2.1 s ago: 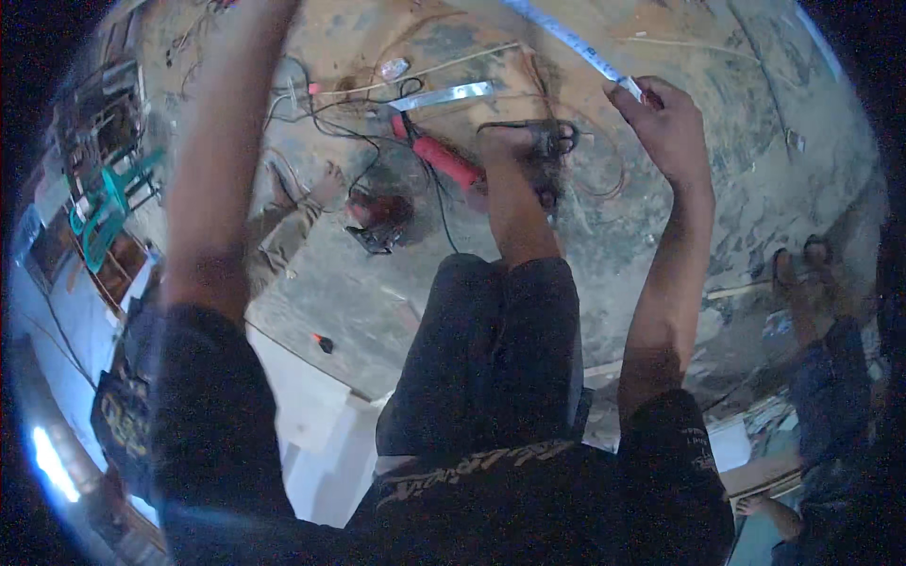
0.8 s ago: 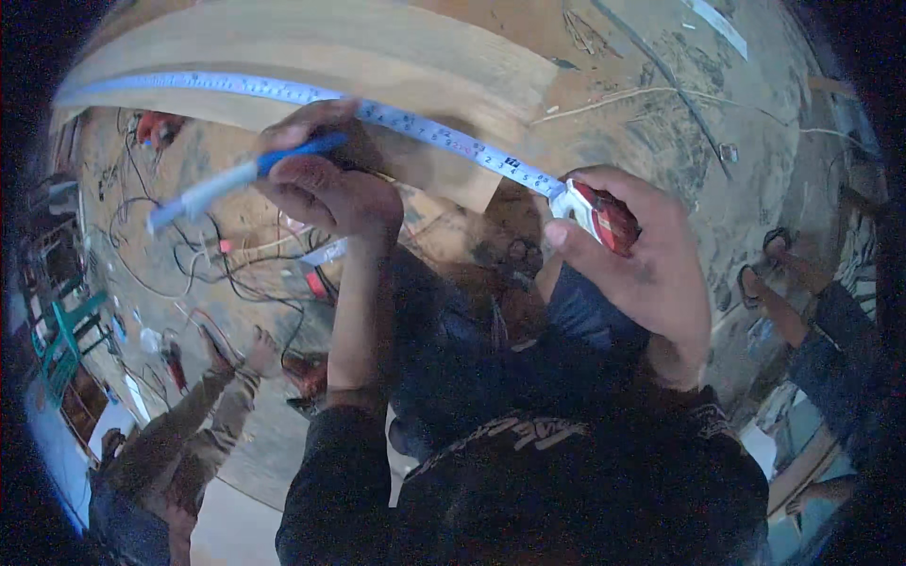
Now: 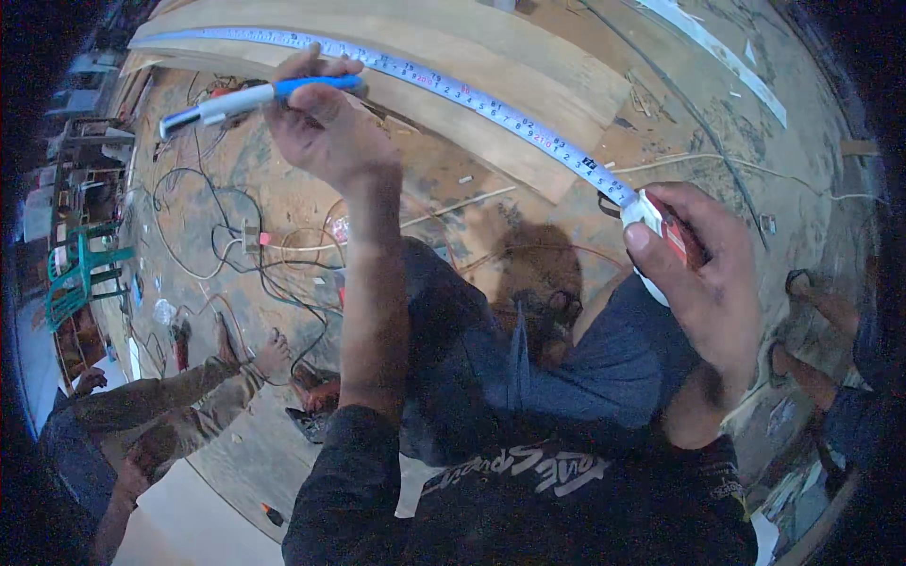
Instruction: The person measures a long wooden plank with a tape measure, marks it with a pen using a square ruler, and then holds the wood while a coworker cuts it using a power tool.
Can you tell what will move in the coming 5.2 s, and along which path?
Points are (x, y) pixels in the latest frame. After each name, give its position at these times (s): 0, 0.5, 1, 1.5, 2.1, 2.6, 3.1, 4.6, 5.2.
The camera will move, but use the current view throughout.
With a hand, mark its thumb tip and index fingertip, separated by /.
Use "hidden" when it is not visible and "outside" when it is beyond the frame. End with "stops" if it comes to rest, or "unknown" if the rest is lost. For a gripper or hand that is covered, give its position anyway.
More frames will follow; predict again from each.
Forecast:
blue and white pen: (259, 96) (319, 141) (373, 137) (378, 141) stops
left hand: (287, 94)/(309, 60) (349, 114)/(349, 89) (424, 141)/(403, 105) (443, 160)/(413, 113) (438, 141)/(413, 103) (442, 138)/(411, 102) (436, 161)/(412, 112) (435, 141)/(409, 110) (439, 155)/(411, 110)

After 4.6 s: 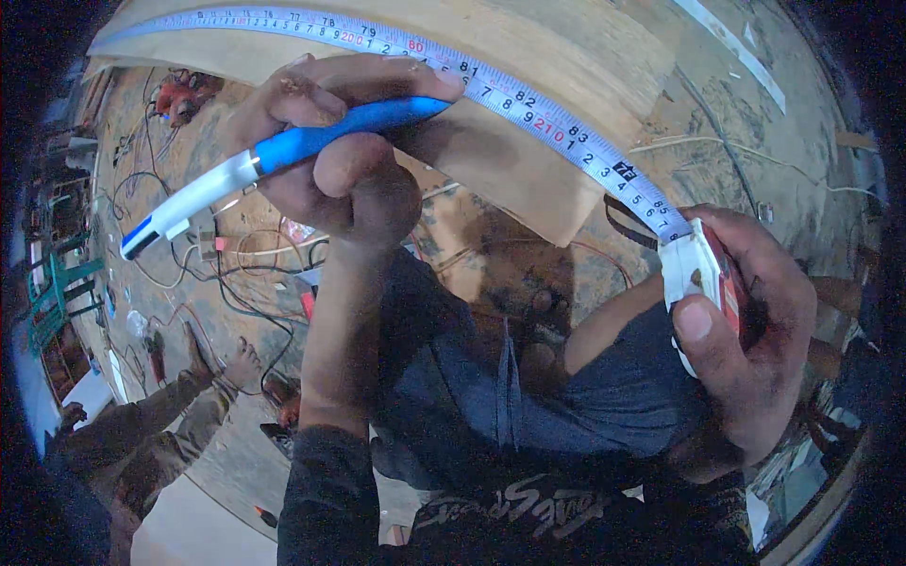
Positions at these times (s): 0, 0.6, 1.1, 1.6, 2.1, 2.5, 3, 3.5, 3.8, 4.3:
red and white tape measure: (704, 287) (706, 293) (699, 283) (702, 290) (706, 287) (701, 285) (703, 280) (721, 249) (709, 242) (516, 57)
blue and white pen: (266, 158) (268, 161) (263, 160) (261, 164) (261, 157) (264, 159) (256, 150) (241, 169) (245, 158) (221, 351)
left hand: (357, 143)/(324, 88) (356, 178)/(327, 88) (341, 156)/(338, 99) (338, 174)/(324, 97) (346, 164)/(320, 80) (353, 173)/(322, 93) (336, 162)/(316, 83) (262, 150)/(273, 73) (276, 148)/(287, 86) (224, 348)/(240, 308)
right hand: (683, 311)/(689, 225) (693, 317)/(698, 223) (686, 301)/(694, 216) (690, 305)/(695, 217) (699, 309)/(704, 214) (694, 308)/(696, 216) (694, 301)/(695, 211) (703, 253)/(720, 187) (703, 216)/(718, 152) outside

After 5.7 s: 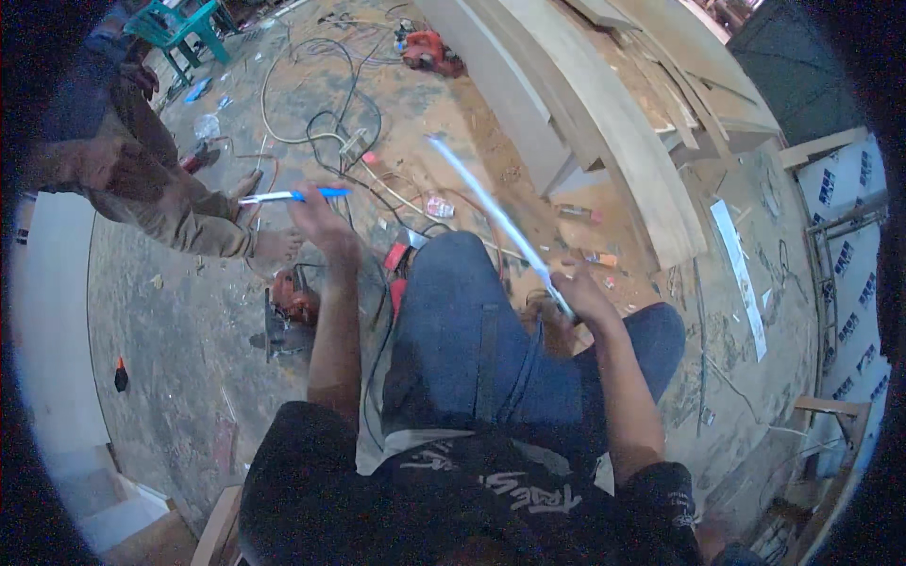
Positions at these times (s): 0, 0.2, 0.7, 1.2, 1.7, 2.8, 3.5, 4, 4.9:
red and white tape measure: (565, 300) (556, 307) hidden hidden hidden (522, 312) stops
blue and white pen: (294, 195) (249, 186) (476, 231) (578, 249) (570, 267) (385, 221) (342, 252) (409, 274) (725, 298)
steel square ruler with red handle: (412, 239) (412, 239) (412, 239) (412, 239) (412, 239) (400, 228) (460, 197) (512, 213) (622, 188)
left hand: (297, 183)/(316, 181) (263, 174)/(276, 171) (483, 224)/(491, 227) (571, 265)/(569, 251) (552, 272)/(553, 264) (397, 229)/(380, 226) (399, 185)/(386, 172) (477, 179)/(476, 163) (573, 187)/(613, 179)
right hand: (553, 268)/(566, 256) (550, 271)/(562, 254) (515, 305)/(520, 297) (534, 294)/(536, 286) (529, 290)/(531, 283) (522, 272)/(531, 264) (533, 274)/(545, 278) (434, 353)/(449, 287) (736, 294)/(731, 283)

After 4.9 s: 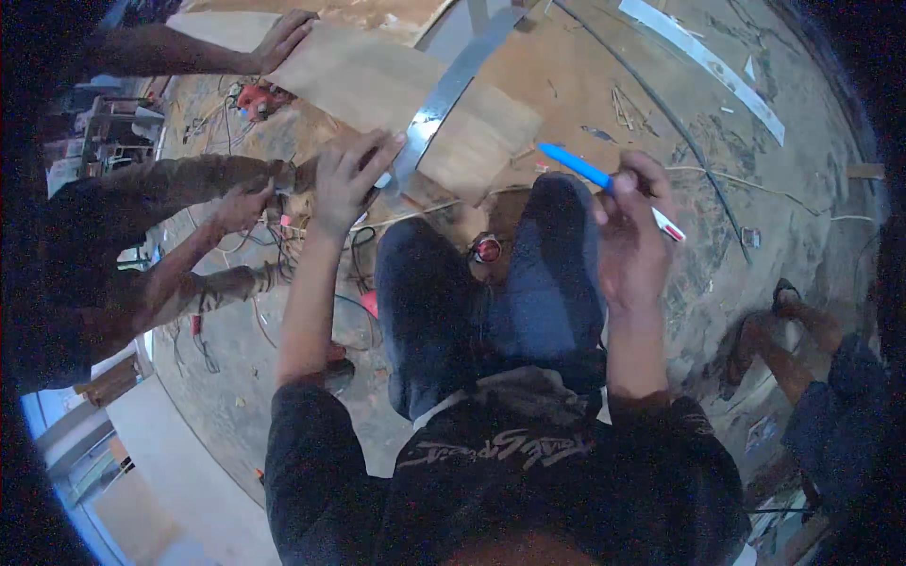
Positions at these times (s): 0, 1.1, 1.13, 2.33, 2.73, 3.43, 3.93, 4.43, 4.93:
blue and white pen: (614, 187) (522, 168) (525, 172) (436, 204) (440, 211) (443, 216) (441, 200) (530, 127) (526, 124)
steel square ruler with red handle: (430, 120) (431, 131) (443, 127) (455, 125) (451, 128) (451, 148) (449, 136) (463, 126) (465, 127)
left hand: (380, 168)/(397, 136) (391, 163)/(451, 115) (391, 167)/(454, 112) (399, 185)/(449, 120) (384, 174)/(415, 146) (386, 161)/(402, 149) (397, 158)/(435, 135) (389, 168)/(434, 138) (387, 167)/(436, 138)
right hand: (628, 175)/(622, 153) (485, 133)/(497, 124) (485, 135)/(497, 126) (398, 212)/(410, 178) (407, 209)/(413, 178) (401, 214)/(409, 180) (416, 192)/(452, 160) (503, 91)/(514, 103) (490, 93)/(504, 91)

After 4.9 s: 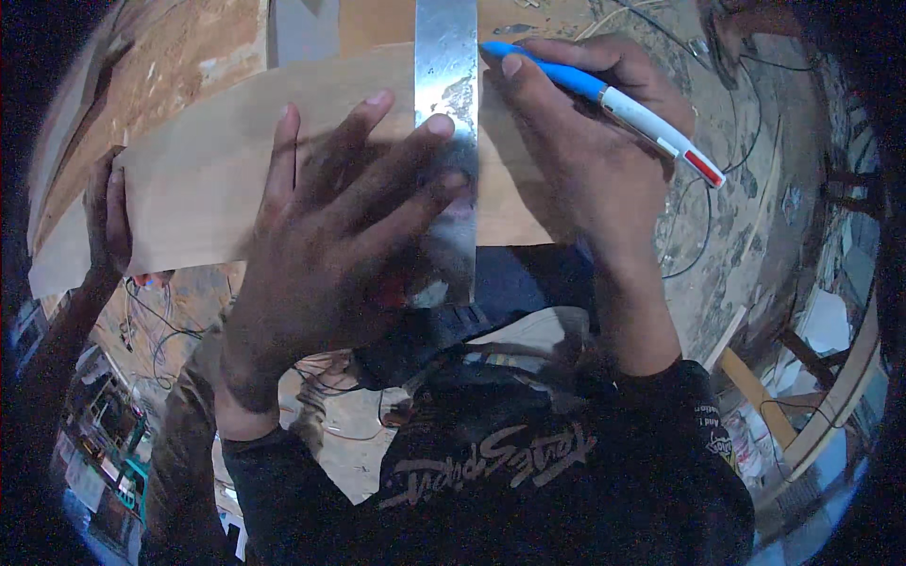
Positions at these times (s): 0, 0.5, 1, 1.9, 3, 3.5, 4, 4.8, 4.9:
blue and white pen: (609, 99) (603, 166) (626, 116) (689, 143) (661, 122) (660, 113) (646, 105) stops
steel square ruler with red handle: (447, 127) (453, 137) (448, 128) (461, 144) (444, 144) (441, 140) (163, 201) (150, 216) (430, 148)
left hand: (392, 260)/(446, 179) (393, 247)/(443, 167) (400, 256)/(447, 178) (391, 258)/(444, 177) (383, 232)/(418, 167) (381, 229)/(414, 168) (223, 259)/(178, 225) (218, 312)/(211, 259) (225, 330)/(212, 269)
right hand: (507, 63)/(526, 51) (527, 140)/(545, 124) (540, 89)/(556, 74) (597, 137)/(605, 126) (586, 57)/(599, 71) (567, 63)/(582, 77) (599, 52)/(606, 55) stops

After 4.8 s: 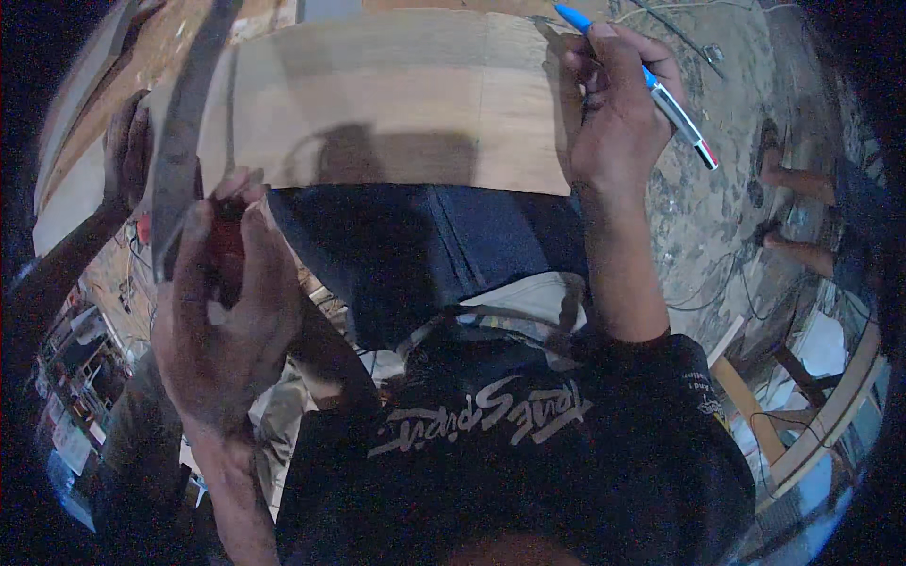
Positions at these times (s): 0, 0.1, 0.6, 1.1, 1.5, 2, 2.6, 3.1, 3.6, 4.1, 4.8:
blue and white pen: (651, 82) (652, 82) (654, 95) (654, 87) (655, 90) (601, 86) (591, 61) (586, 67) (637, 86) (601, 49) (625, 59)
steel square ruler with red handle: (177, 141) (448, 101) stops
left hand: (226, 241)/(227, 192) (231, 255)/(227, 200) (339, 244)/(372, 124) (340, 211)/(436, 76) (328, 238)/(407, 126) (336, 217)/(421, 116) (336, 225)/(415, 124) (362, 198)/(422, 118) (359, 200)/(422, 114) (344, 207)/(409, 118) (340, 210)/(415, 117)
right hand: (610, 34)/(615, 33) (608, 31)/(613, 31) (619, 38)/(623, 37) (611, 27)/(614, 40) (596, 36)/(600, 42) (524, 40)/(546, 39) (515, 27)/(533, 20) (519, 38)/(543, 36) (556, 51)/(568, 45) (516, 21)/(530, 15) (546, 34)/(561, 26)

